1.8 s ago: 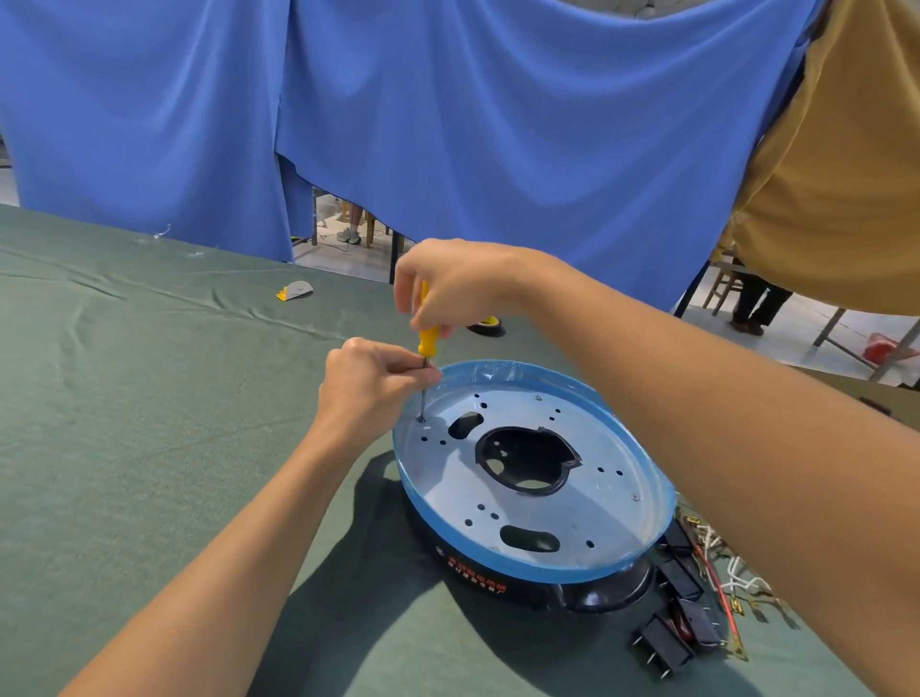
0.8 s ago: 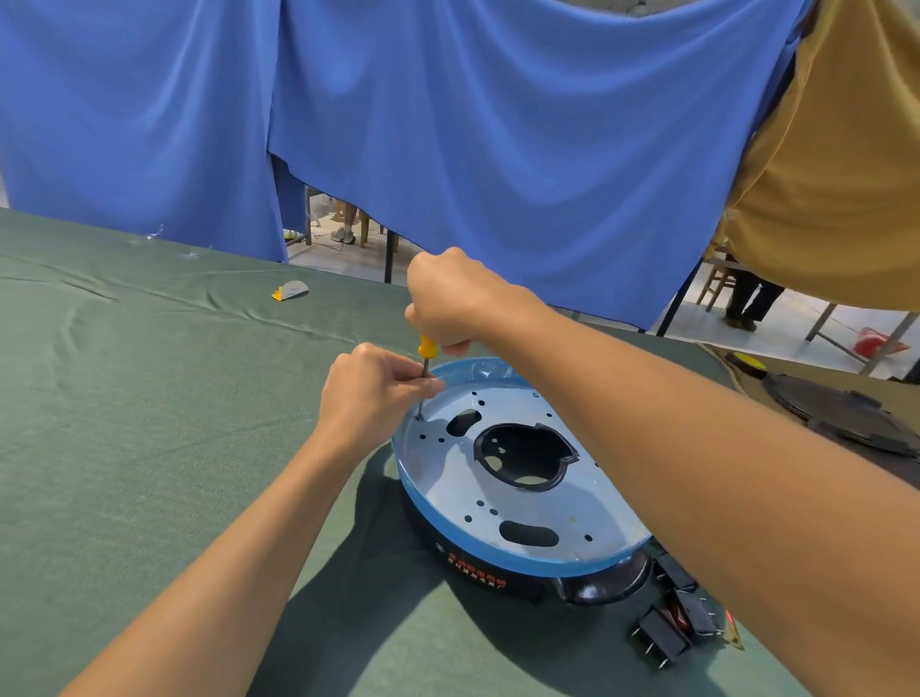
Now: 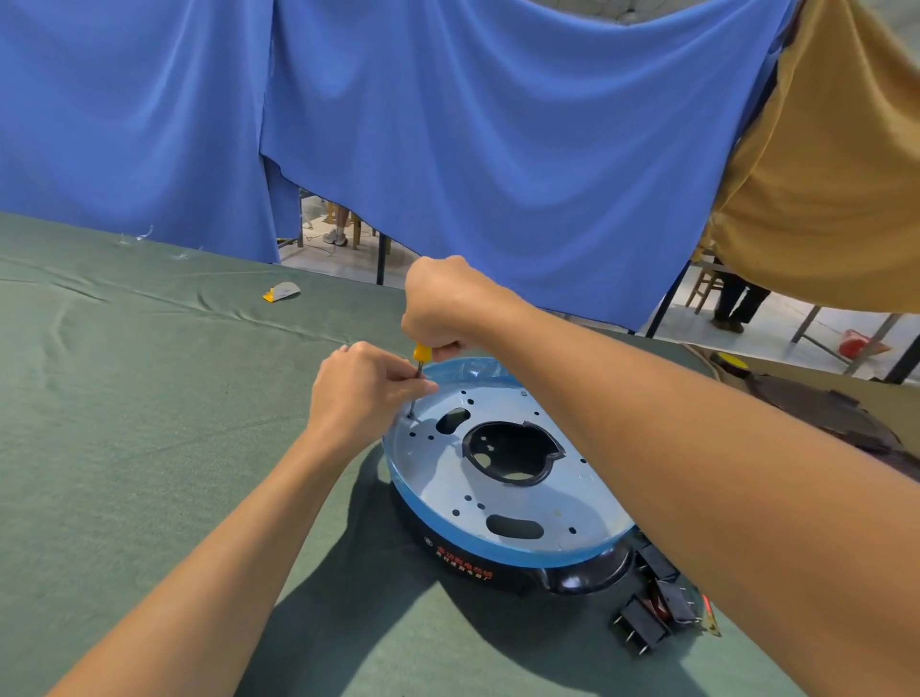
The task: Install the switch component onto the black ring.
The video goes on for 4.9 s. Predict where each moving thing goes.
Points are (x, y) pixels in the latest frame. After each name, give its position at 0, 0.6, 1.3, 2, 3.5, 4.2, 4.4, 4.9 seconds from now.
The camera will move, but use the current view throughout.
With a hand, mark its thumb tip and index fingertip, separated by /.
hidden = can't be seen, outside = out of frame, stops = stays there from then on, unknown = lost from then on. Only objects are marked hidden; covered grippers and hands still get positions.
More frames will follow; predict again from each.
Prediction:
left hand: (429, 380)/(411, 392) (422, 371)/(427, 390) (426, 375)/(430, 394) (427, 374)/(430, 388) (428, 379)/(421, 377) (430, 381)/(429, 383) stops
right hand: (441, 310)/(433, 322) (413, 318)/(421, 325) (405, 332)/(424, 326) (410, 333)/(423, 328) (425, 301)/(429, 315) (417, 309)/(422, 326) (391, 329)/(411, 317) (414, 319)/(420, 346)

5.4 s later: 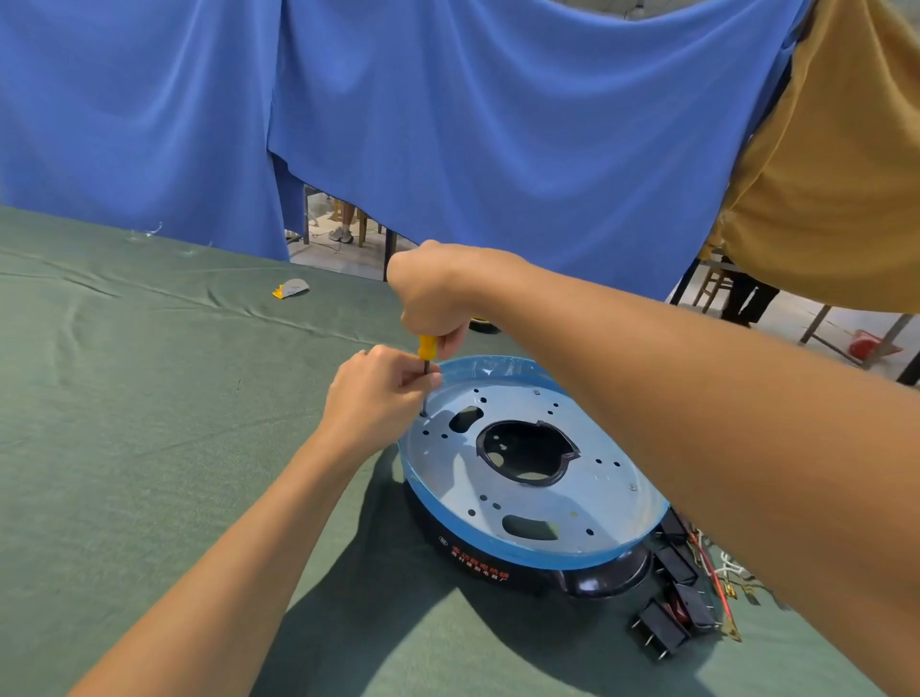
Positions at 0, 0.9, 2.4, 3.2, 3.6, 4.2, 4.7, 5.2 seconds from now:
left hand: (435, 373)/(434, 389) (451, 378)/(438, 374) (446, 366)/(442, 372) (447, 363)/(448, 378) (450, 369)/(448, 379) (453, 371)/(453, 375) stops
right hand: (433, 315)/(435, 328) (435, 306)/(438, 335) (425, 312)/(445, 323) (428, 310)/(434, 312) (423, 293)/(439, 303) (410, 326)/(438, 320) (424, 305)/(432, 317) (409, 294)/(438, 302)

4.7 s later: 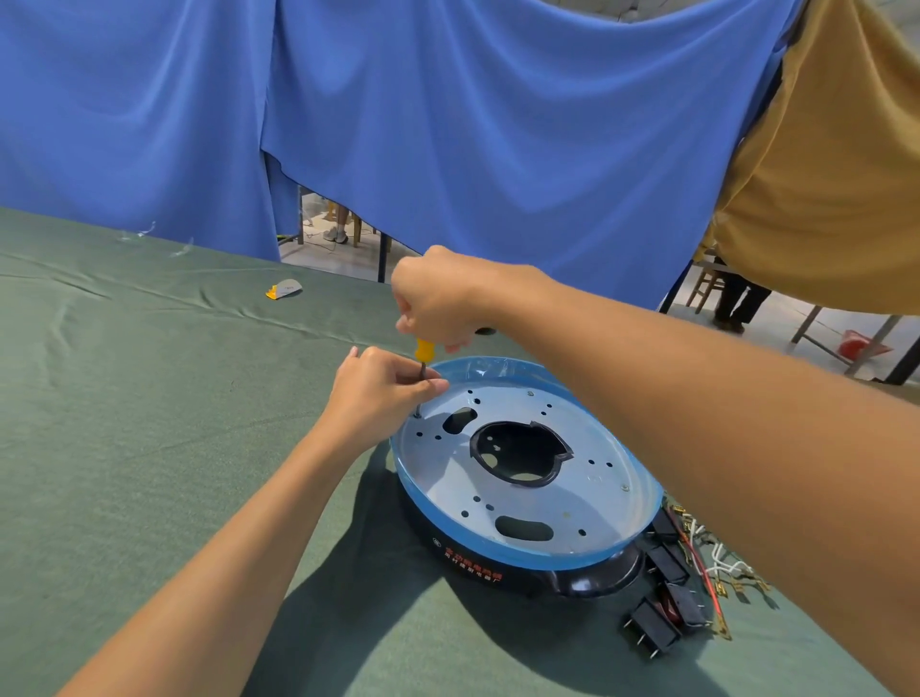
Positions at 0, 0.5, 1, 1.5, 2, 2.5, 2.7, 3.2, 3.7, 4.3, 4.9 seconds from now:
left hand: (447, 372)/(445, 373) (444, 373)/(443, 373) (444, 375)/(445, 376) (445, 375)/(443, 376) (448, 384)/(445, 380) (418, 359)/(441, 382) (420, 367)/(449, 390) (414, 371)/(440, 399) (413, 376)/(428, 407) (413, 375)/(421, 412) (413, 375)/(419, 415)
right hand: (418, 307)/(426, 318) (403, 296)/(432, 304) (413, 323)/(445, 320) (408, 319)/(424, 316) (399, 316)/(441, 321) (395, 318)/(440, 322) (419, 323)/(433, 317) (418, 313)/(443, 323) (404, 332)/(456, 328) (420, 348)/(443, 333) (420, 348)/(420, 353)

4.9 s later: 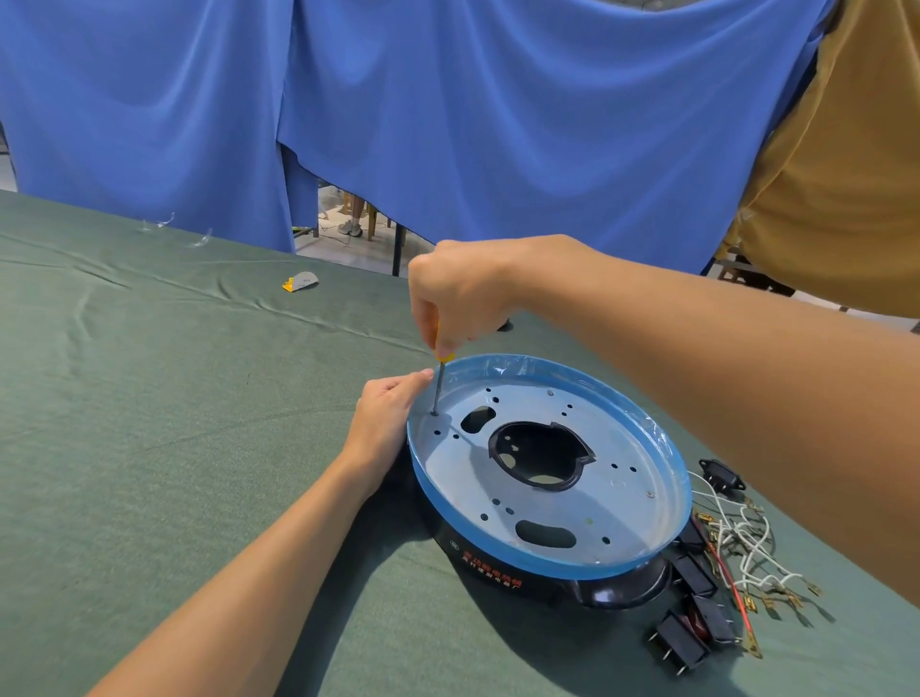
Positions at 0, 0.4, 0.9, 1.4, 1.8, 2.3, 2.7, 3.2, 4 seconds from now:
right hand: (440, 345)/(440, 350) (425, 329)/(457, 336) (439, 344)/(469, 349) (452, 355)/(463, 335) (442, 345)/(470, 345) (435, 321)/(461, 328) (446, 320)/(450, 326) (448, 337)/(467, 326) (406, 324)/(450, 313)

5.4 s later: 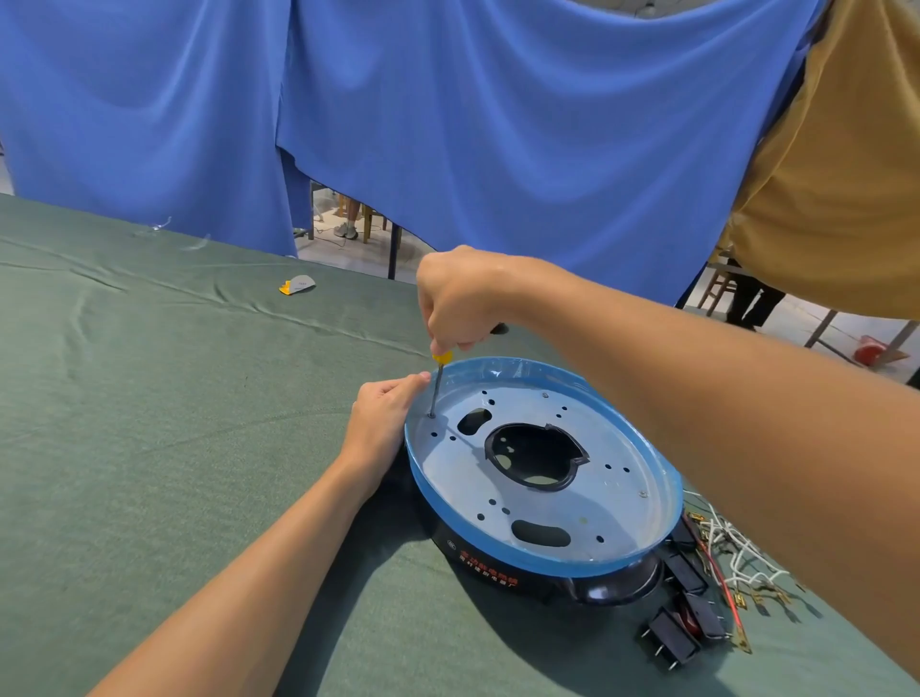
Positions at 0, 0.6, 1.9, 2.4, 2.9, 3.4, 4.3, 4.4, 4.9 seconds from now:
yellow-handled screwdriver: (444, 356) (452, 357) (452, 354) (455, 359) (462, 361) (463, 365) (657, 410) (678, 432) (706, 434)
left hand: (427, 373)/(421, 419) (427, 373)/(421, 419) (426, 374)/(430, 418) (427, 373)/(428, 416) (428, 374)/(422, 417) (427, 374)/(426, 413) (430, 377)/(422, 422) (432, 396)/(419, 431) (459, 382)/(454, 404)
right hand: (436, 340)/(454, 343) (445, 341)/(464, 345) (439, 330)/(463, 348) (444, 341)/(468, 348) (437, 370)/(466, 359) (448, 357)/(464, 367) (627, 394)/(648, 410) (644, 431)/(670, 426) (684, 451)/(700, 430)

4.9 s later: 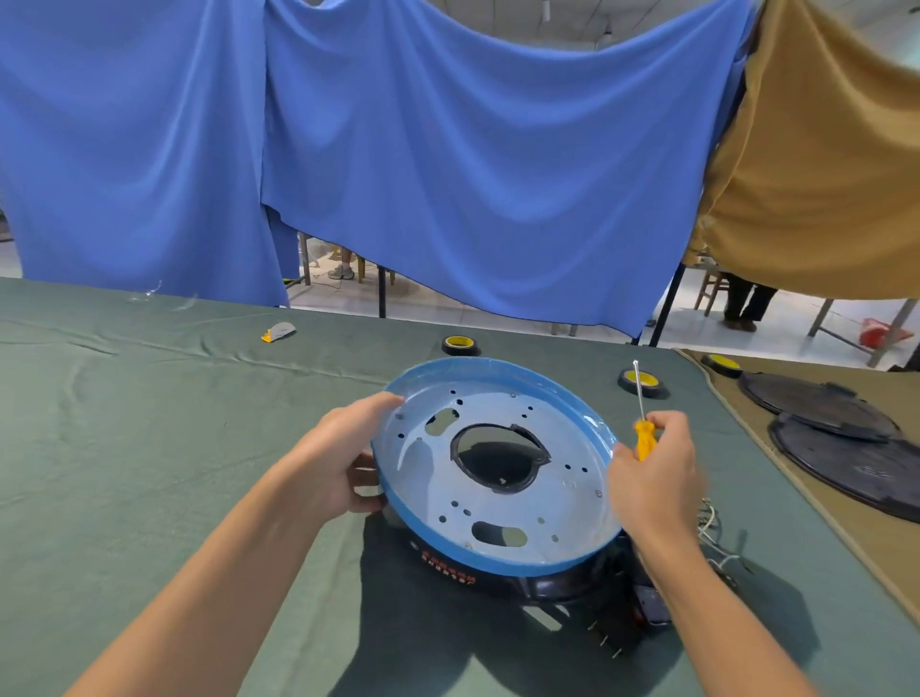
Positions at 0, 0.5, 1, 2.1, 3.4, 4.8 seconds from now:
yellow-handled screwdriver: (644, 431) (607, 444) (658, 454) (558, 449) (568, 433) (568, 462)
black ring base with blue pan: (500, 471) (415, 414) (434, 398) (426, 456) (425, 453) (427, 461)
left hand: (407, 406)/(406, 427) (356, 310)/(337, 318) (489, 413)/(463, 357) (499, 532)/(493, 484) (518, 464)/(500, 450) (508, 480)/(497, 486)
right hand: (628, 449)/(638, 428) (586, 455)/(592, 437) (625, 434)/(616, 447) (527, 434)/(536, 453) (568, 432)/(556, 427) (622, 516)/(617, 503)

